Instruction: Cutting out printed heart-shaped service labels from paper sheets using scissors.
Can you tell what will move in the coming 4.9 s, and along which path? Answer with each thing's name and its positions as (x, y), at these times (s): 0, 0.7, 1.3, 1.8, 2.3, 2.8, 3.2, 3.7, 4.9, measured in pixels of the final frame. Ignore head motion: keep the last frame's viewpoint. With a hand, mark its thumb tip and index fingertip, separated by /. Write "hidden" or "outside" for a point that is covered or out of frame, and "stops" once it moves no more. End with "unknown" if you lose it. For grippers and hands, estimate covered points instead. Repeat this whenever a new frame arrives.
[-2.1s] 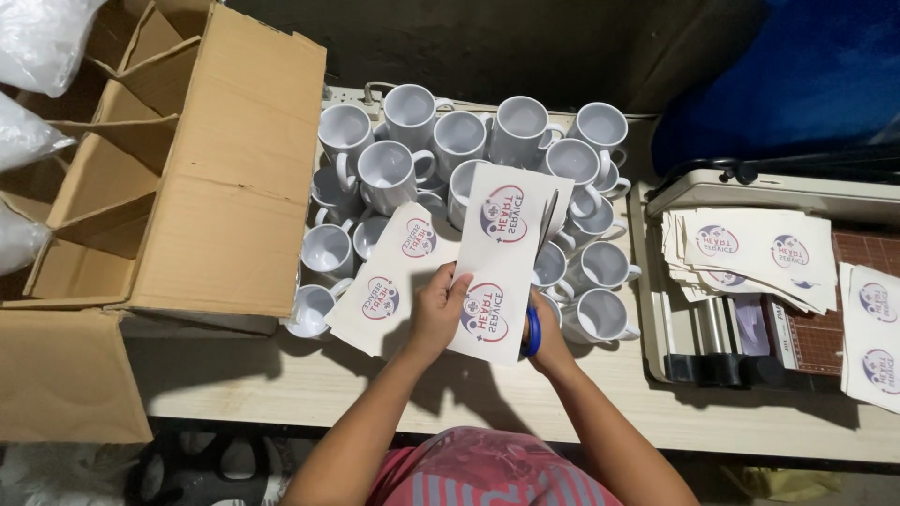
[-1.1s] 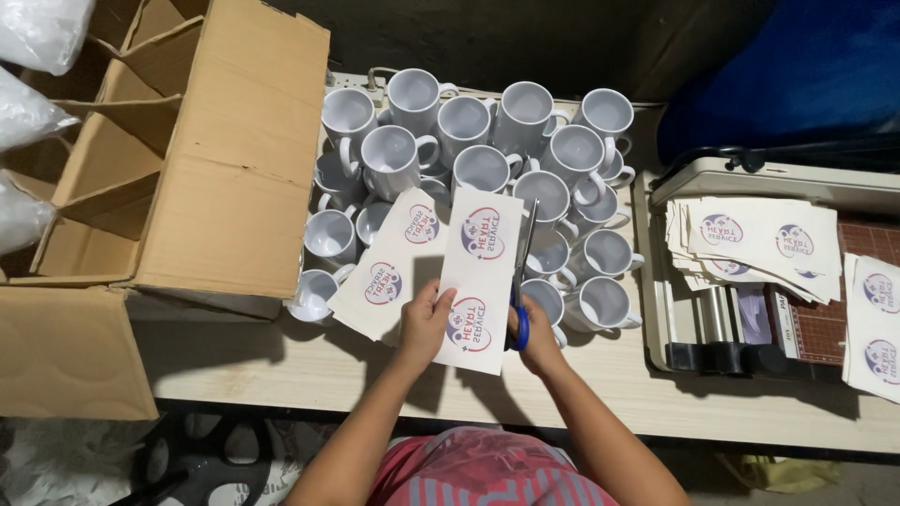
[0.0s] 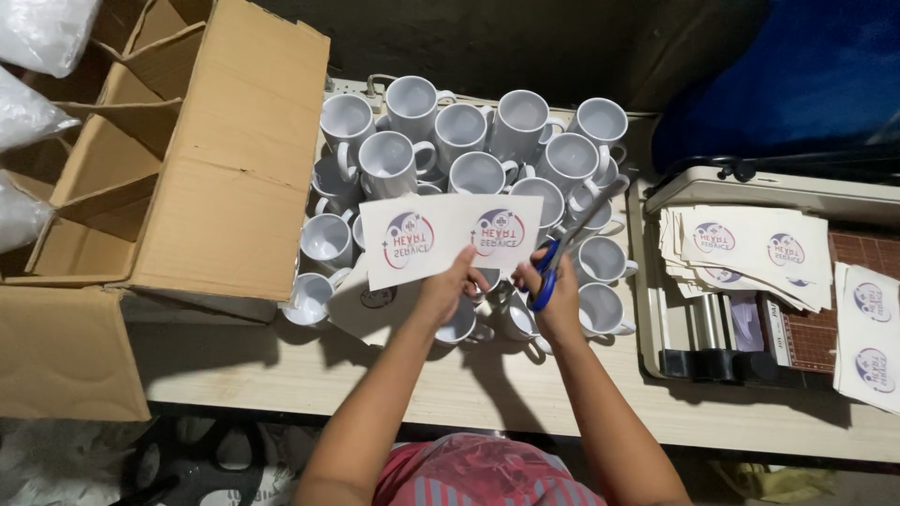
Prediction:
blue-handled scissors: (562, 247) (521, 292) (521, 286) (530, 255) (527, 248) (563, 194) (512, 267) (508, 257) (524, 240)
paper sheet with two heart logos: (451, 239) (437, 227) (445, 227) (458, 198) (449, 179) (495, 203) (469, 114) (488, 112) (503, 144)
left hand: (472, 250)/(481, 252) (458, 236)/(469, 247) (462, 238)/(473, 256) (475, 214)/(483, 230) (465, 199)/(471, 215) (475, 211)/(476, 205) (444, 146)/(435, 144) (458, 142)/(450, 148) (472, 167)/(466, 169)
right hand: (523, 267)/(534, 256) (520, 336)/(502, 316) (510, 318)/(507, 313) (521, 269)/(512, 271) (517, 260)/(516, 263) (518, 233)/(528, 223) (513, 306)/(492, 285) (512, 291)/(492, 287) (501, 254)/(501, 258)

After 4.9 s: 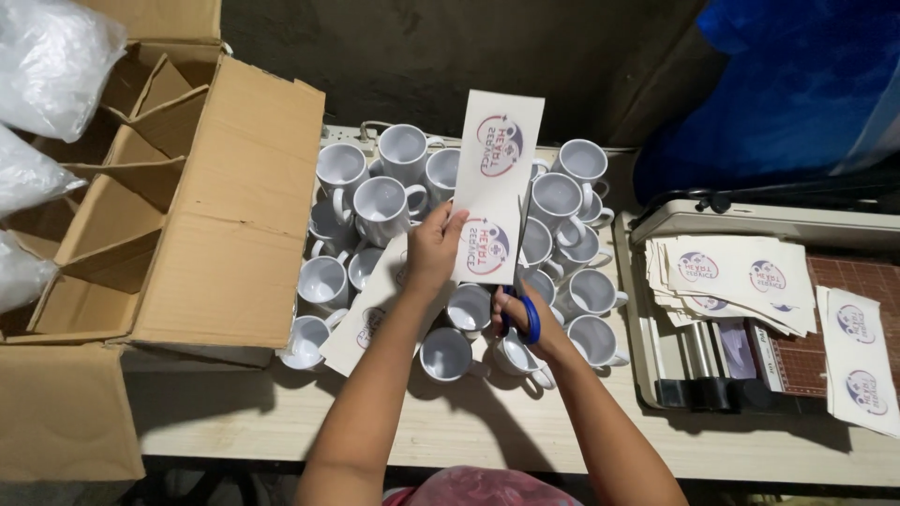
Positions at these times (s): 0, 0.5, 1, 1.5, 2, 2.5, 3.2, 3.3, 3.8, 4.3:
blue-handled scissors: (519, 278) (522, 280) (538, 292) (535, 300) (525, 307) (581, 246) (547, 279) (531, 301) stops
paper sheet with two heart logos: (494, 190) (502, 211) (503, 228) (501, 244) (486, 275) (468, 273) (434, 225) (434, 223) (443, 224) (446, 231)
left hand: (465, 213)/(459, 214) (472, 229)/(470, 222) (476, 246)/(481, 242) (475, 261)/(478, 258) (457, 282)/(464, 275) (414, 267)/(436, 264) (457, 246)/(472, 258) (455, 241)/(472, 252) (462, 246)/(476, 262) (465, 254)/(475, 275)
right hand: (497, 294)/(497, 297) (501, 298)/(500, 301) (506, 293)/(500, 281) (513, 282)/(502, 269) (503, 292)/(496, 293) (544, 272)/(549, 265) (524, 305)/(526, 294) (524, 338)/(511, 314) (518, 340)/(507, 329) (520, 330)/(510, 323)

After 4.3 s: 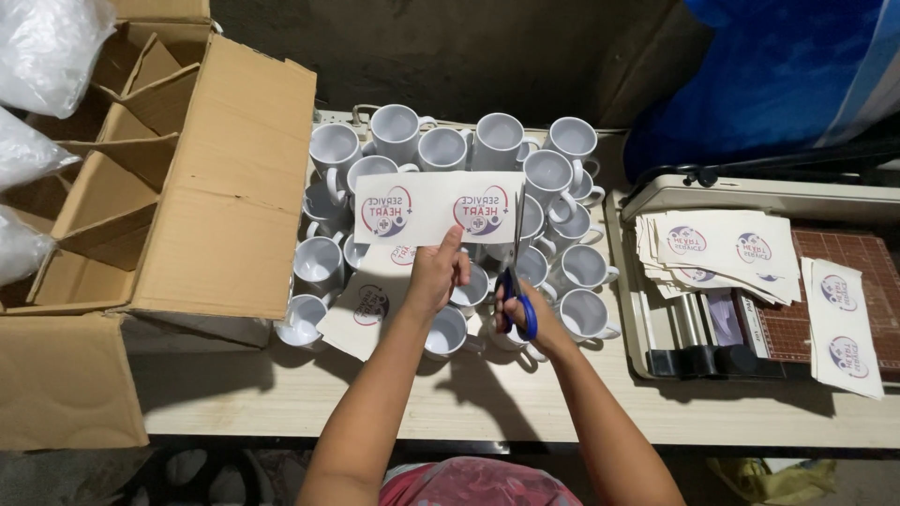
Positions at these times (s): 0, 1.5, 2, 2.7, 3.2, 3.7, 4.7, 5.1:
blue-handled scissors: (513, 274) (612, 274) (664, 315) (627, 289) (428, 251) (436, 252) stops
paper sheet with two heart logos: (436, 208) (522, 267) (604, 272) (583, 272) (576, 277) stops
paper sheet with two heart logos: (384, 281) (384, 281) (384, 281) (384, 281) (384, 281) (384, 281) (384, 281) (333, 227)
left hand: (454, 229)/(465, 250) (491, 263)/(491, 274) (583, 270)/(582, 261) (430, 263)/(426, 252) (400, 287)/(359, 261) (400, 288)/(363, 257) (385, 242)/(380, 227) (385, 248)/(377, 227)
right hand: (509, 301)/(499, 297) (584, 293)/(593, 286) (629, 324)/(639, 323) (603, 284)/(626, 293) (441, 276)/(445, 260) (437, 271)/(446, 258) stops

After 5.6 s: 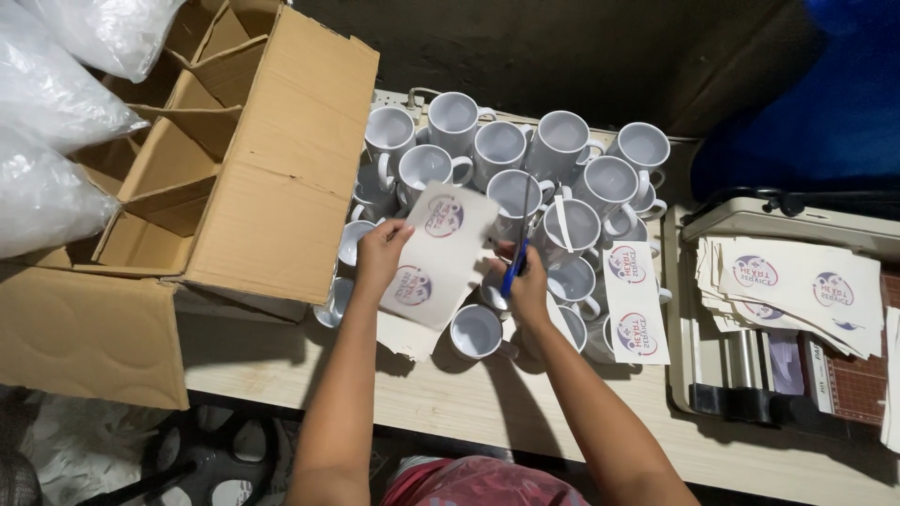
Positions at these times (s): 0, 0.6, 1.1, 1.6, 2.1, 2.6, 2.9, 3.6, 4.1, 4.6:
blue-handled scissors: (520, 246) (595, 218) (537, 321) (540, 298) (547, 295) (555, 299) (568, 295) (571, 307) (580, 289) (587, 277)
paper sheet with two heart logos: (433, 253) (484, 212) (489, 153) (523, 157) (536, 173) (546, 195) (554, 211) (552, 233) (553, 236) (554, 248)
left hand: (412, 229)/(410, 228) (444, 232)/(444, 231) (448, 190)/(444, 202) (475, 191)/(467, 209) (488, 205)/(483, 217) (498, 220)/(495, 227) (506, 233)/(504, 241) (511, 254)/(511, 257) (511, 256)/(510, 255) (513, 264)/(513, 261)
right hand: (492, 260)/(503, 246) (553, 230)/(567, 224) (537, 362)/(514, 326) (534, 341)/(523, 324) (532, 328)/(529, 321) (532, 321)/(533, 324) (540, 316)/(533, 313) (551, 302)/(539, 297) (555, 289)/(545, 273) (565, 273)/(552, 265)

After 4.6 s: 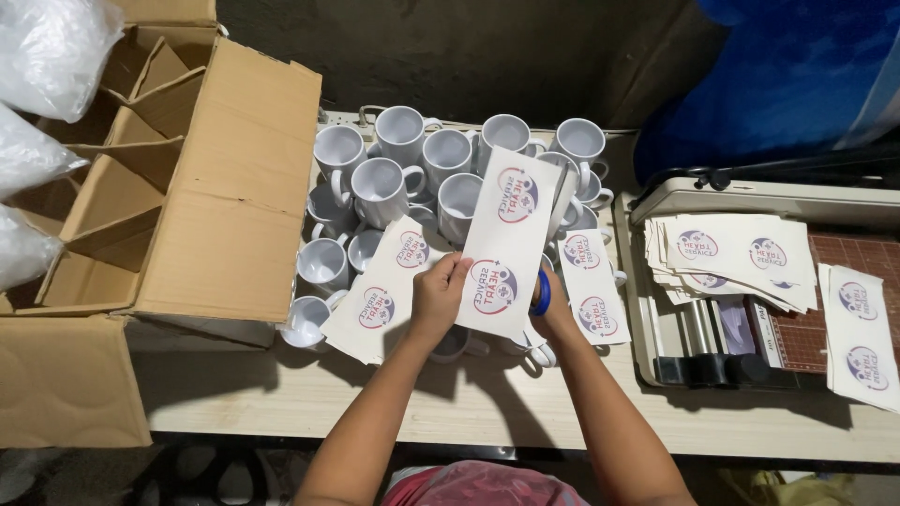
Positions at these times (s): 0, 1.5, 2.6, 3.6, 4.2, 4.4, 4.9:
blue-handled scissors: (544, 267) (591, 277) (619, 267) (590, 281) (619, 237) (591, 271) (535, 303)
paper sheet with two heart logos: (505, 242) (510, 199) (561, 186) (524, 225) (536, 240) (521, 212) (511, 169)
left hand: (469, 261)/(469, 258) (532, 217)/(542, 220) (582, 207)/(593, 216) (514, 247)/(518, 253) (520, 245)/(522, 241) (501, 222)/(501, 218) (486, 189)/(487, 198)
right hand: (522, 266)/(511, 260) (575, 303)/(566, 282) (611, 296)/(591, 286) (610, 299)/(575, 315) (583, 246)/(593, 241) (564, 290)/(565, 273) (534, 344)/(514, 320)

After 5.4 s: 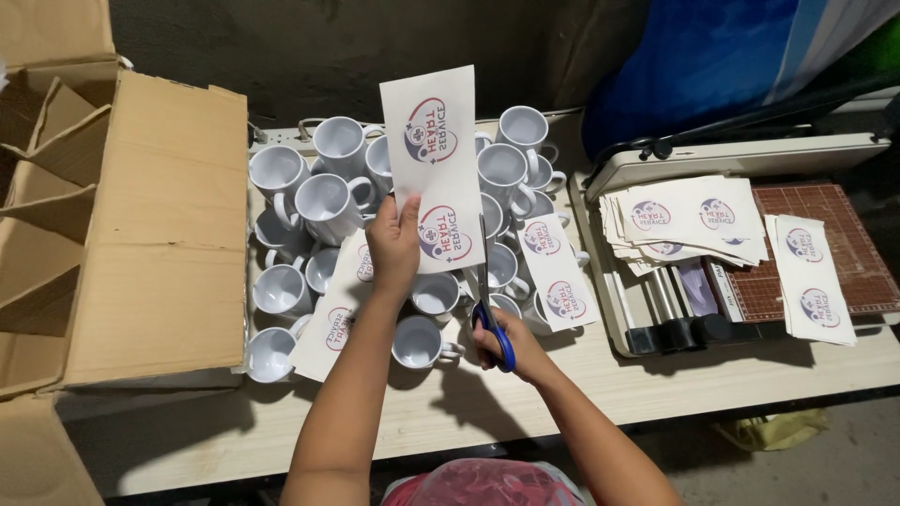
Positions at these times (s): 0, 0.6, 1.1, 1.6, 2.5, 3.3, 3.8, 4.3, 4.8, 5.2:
blue-handled scissors: (485, 302) (496, 297) (505, 301) (504, 300) (498, 273) (536, 238) (490, 297) (485, 298) (486, 291) (481, 297)
paper sheet with two heart logos: (437, 174) (457, 193) (464, 203) (461, 225) (457, 263) (420, 263) (386, 251) (390, 249) (401, 259) (396, 268)
left hand: (416, 199)/(419, 205) (434, 212)/(436, 219) (441, 222)/(446, 226) (440, 241)/(447, 238) (436, 273)/(442, 273) (431, 301)/(441, 310) (417, 255)/(427, 268) (421, 253)/(431, 274) (429, 267)/(433, 306) (422, 279)/(425, 312)
right hand: (474, 332)/(481, 334) (479, 316)/(483, 319) (480, 307)/(483, 303) (477, 298)/(472, 288) (478, 281)/(473, 287) (498, 261)/(499, 261) (485, 335)/(476, 309) (479, 333)/(481, 329) (480, 318)/(477, 319) (475, 318)/(479, 324)

